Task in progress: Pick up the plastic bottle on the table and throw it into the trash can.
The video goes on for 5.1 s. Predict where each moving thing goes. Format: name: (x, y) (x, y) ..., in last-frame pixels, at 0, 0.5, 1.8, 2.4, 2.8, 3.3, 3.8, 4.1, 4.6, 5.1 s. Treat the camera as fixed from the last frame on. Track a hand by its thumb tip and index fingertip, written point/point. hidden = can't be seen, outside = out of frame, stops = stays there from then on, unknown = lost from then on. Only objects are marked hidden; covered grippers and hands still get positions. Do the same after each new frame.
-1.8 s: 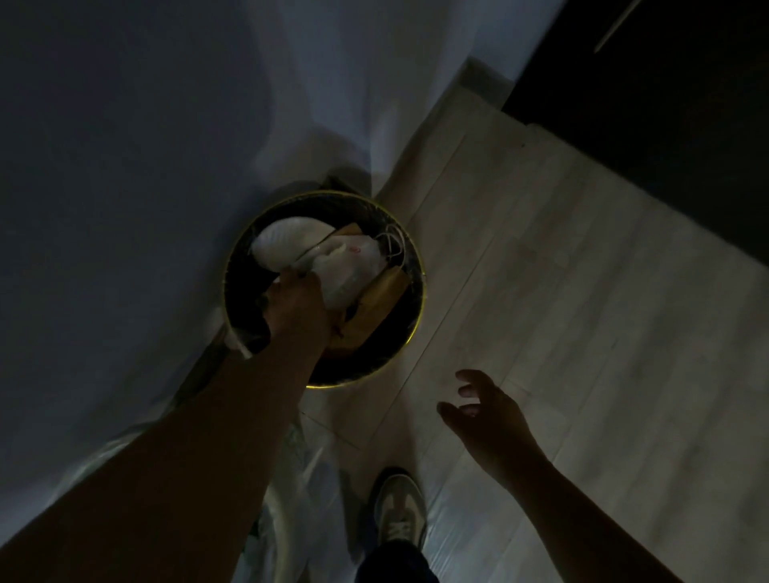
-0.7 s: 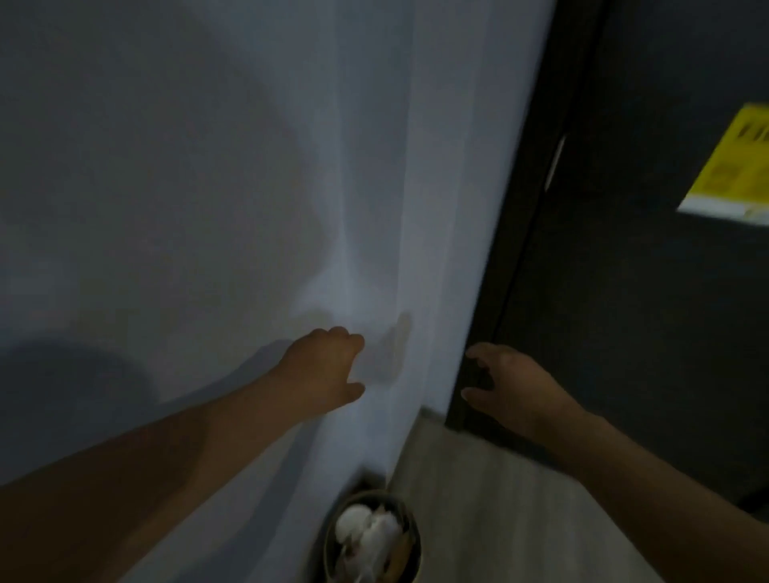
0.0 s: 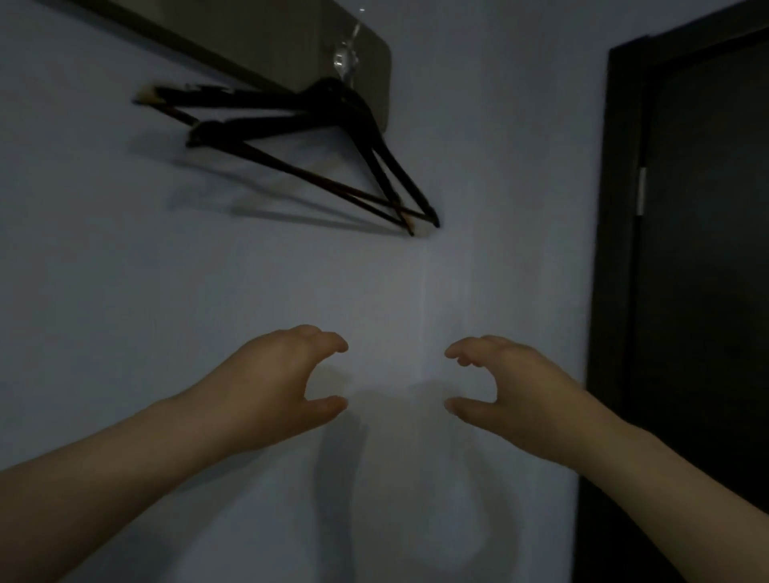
left hand: (354, 393)/(360, 333) outside unknown
right hand: (440, 397)/(436, 341) (46, 465)/(30, 371) unknown

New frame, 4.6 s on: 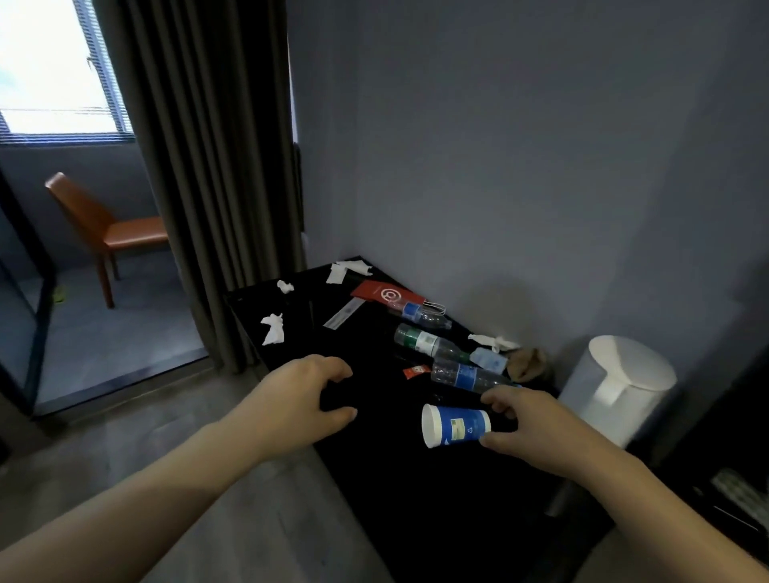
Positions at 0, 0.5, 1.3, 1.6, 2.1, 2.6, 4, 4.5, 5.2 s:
green-capped plastic bottle: (429, 344) (429, 344) (429, 344) (429, 344) (432, 343) (435, 353) (432, 196) hidden hidden
blue-capped plastic bottle: (469, 377) (469, 377) (469, 377) (469, 377) (469, 378) (464, 380) (466, 231) hidden hidden
left hand: (359, 408)/(359, 367) (374, 333)/(378, 312) (397, 316)/(409, 305) (419, 319)/(427, 310) (436, 341)/(440, 333) (434, 355)/(433, 345) (429, 193)/(445, 191) unknown
right hand: (479, 438)/(475, 401) (454, 377)/(460, 358) (441, 362)/(463, 353) (457, 358)/(469, 355) (466, 361)/(489, 364) (464, 363)/(490, 355) (471, 197)/(569, 135) unknown

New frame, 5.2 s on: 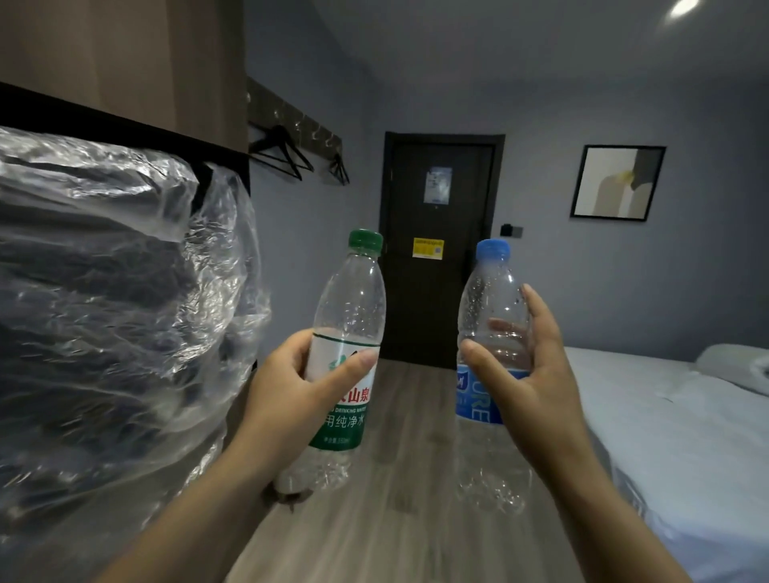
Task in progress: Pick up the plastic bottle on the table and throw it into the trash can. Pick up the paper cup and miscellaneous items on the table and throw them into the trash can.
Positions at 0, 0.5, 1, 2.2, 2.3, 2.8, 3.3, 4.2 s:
green-capped plastic bottle: (340, 367) (327, 305) (329, 281) (337, 284) (337, 288) (331, 313) (328, 346) (330, 369)
blue-capped plastic bottle: (494, 379) (403, 304) (382, 277) (372, 275) (373, 277) (366, 290) (363, 310) (356, 344)
left hand: (378, 355)/(355, 343) (335, 289)/(331, 285) (338, 266)/(334, 263) (346, 264)/(340, 269) (346, 267)/(341, 272) (341, 288)/(335, 293) (338, 318)/(330, 322) (333, 346)/(328, 350)
right hand: (468, 346)/(530, 278) (388, 286)/(421, 251) (374, 264)/(395, 245) (367, 268)/(378, 260) (367, 269)/(378, 262) (360, 284)/(365, 281) (356, 305)/(363, 305) (347, 341)/(352, 343)

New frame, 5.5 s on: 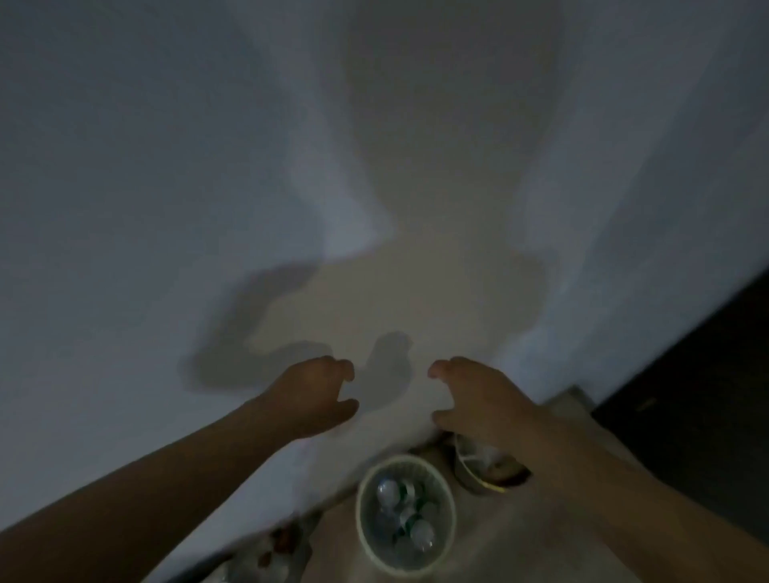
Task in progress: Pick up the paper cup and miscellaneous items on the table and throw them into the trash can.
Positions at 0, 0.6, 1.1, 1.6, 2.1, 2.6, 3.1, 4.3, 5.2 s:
right hand: (425, 405)/(423, 363) outside unknown

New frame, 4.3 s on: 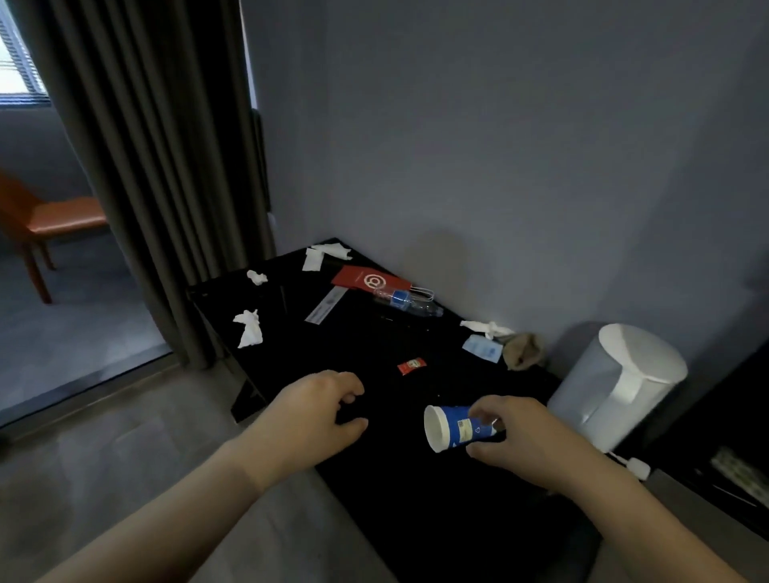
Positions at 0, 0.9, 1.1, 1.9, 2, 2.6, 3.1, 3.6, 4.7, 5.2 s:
blue and white paper cup: (458, 427) (458, 427) (458, 427) (493, 433) (495, 432) (494, 432) (492, 431) (492, 429) (493, 427) (501, 340)
red ketchup packet: (411, 365) (411, 365) (411, 365) (420, 364) (420, 368) (483, 339) (486, 349) (488, 344) (489, 338) (485, 274)
light blue sachet: (483, 349) (483, 349) (483, 349) (483, 349) (483, 349) (483, 349) (493, 352) (489, 350) (490, 347) (487, 284)
crumpled white tissue: (487, 328) (487, 328) (487, 328) (487, 328) (487, 328) (487, 328) (497, 333) (487, 325) (489, 323) (499, 255)
brown pulp cup holder: (523, 351) (523, 351) (523, 351) (523, 351) (523, 351) (523, 351) (523, 351) (523, 351) (504, 353) (502, 289)
left hand: (372, 419)/(372, 386) (400, 343)/(407, 337) (401, 336)/(411, 330) (423, 369)/(426, 355) (420, 371)/(425, 357) (480, 343)/(486, 332) (487, 360)/(493, 335) (490, 352)/(491, 337) (490, 346)/(491, 340) (491, 284)/(497, 274)
right hand: (466, 449)/(463, 420) (462, 397)/(485, 400) (459, 409)/(478, 424) (487, 404)/(531, 420) (489, 404)/(533, 419) (489, 404)/(530, 419) (491, 403)/(531, 418) (491, 402)/(534, 416) (490, 397)/(529, 413) (500, 314)/(533, 316)

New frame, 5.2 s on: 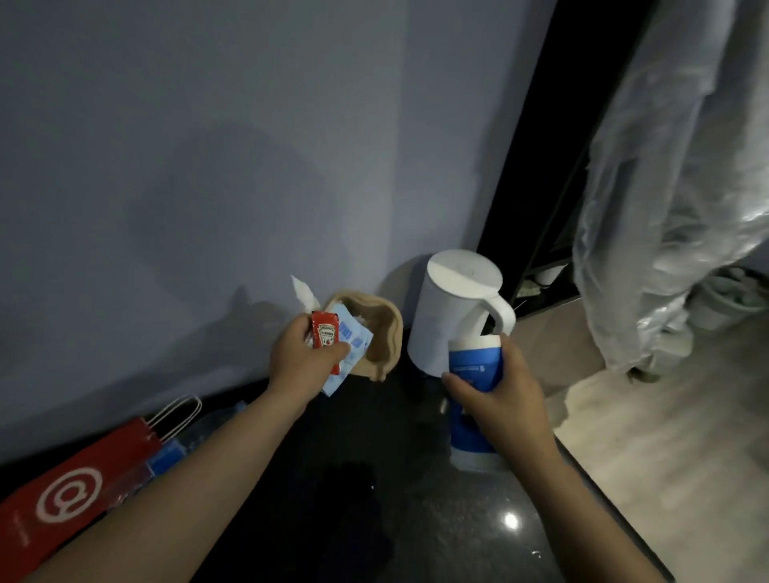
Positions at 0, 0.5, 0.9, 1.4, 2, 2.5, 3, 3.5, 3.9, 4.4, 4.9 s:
blue and white paper cup: (477, 402) outside hidden hidden hidden hidden outside outside outside outside outside
red ketchup packet: (326, 337) (720, 171) hidden hidden outside outside outside outside outside outside outside
light blue sachet: (344, 346) (726, 207) hidden hidden outside outside outside outside outside outside outside
crumpled white tissue: (305, 296) (720, 41) hidden hidden hidden outside outside outside outside outside outside
brown pulp cup holder: (365, 335) outside hidden hidden outside outside outside outside outside outside outside
left hand: (348, 342)/(333, 322) outside/(765, 126) unknown

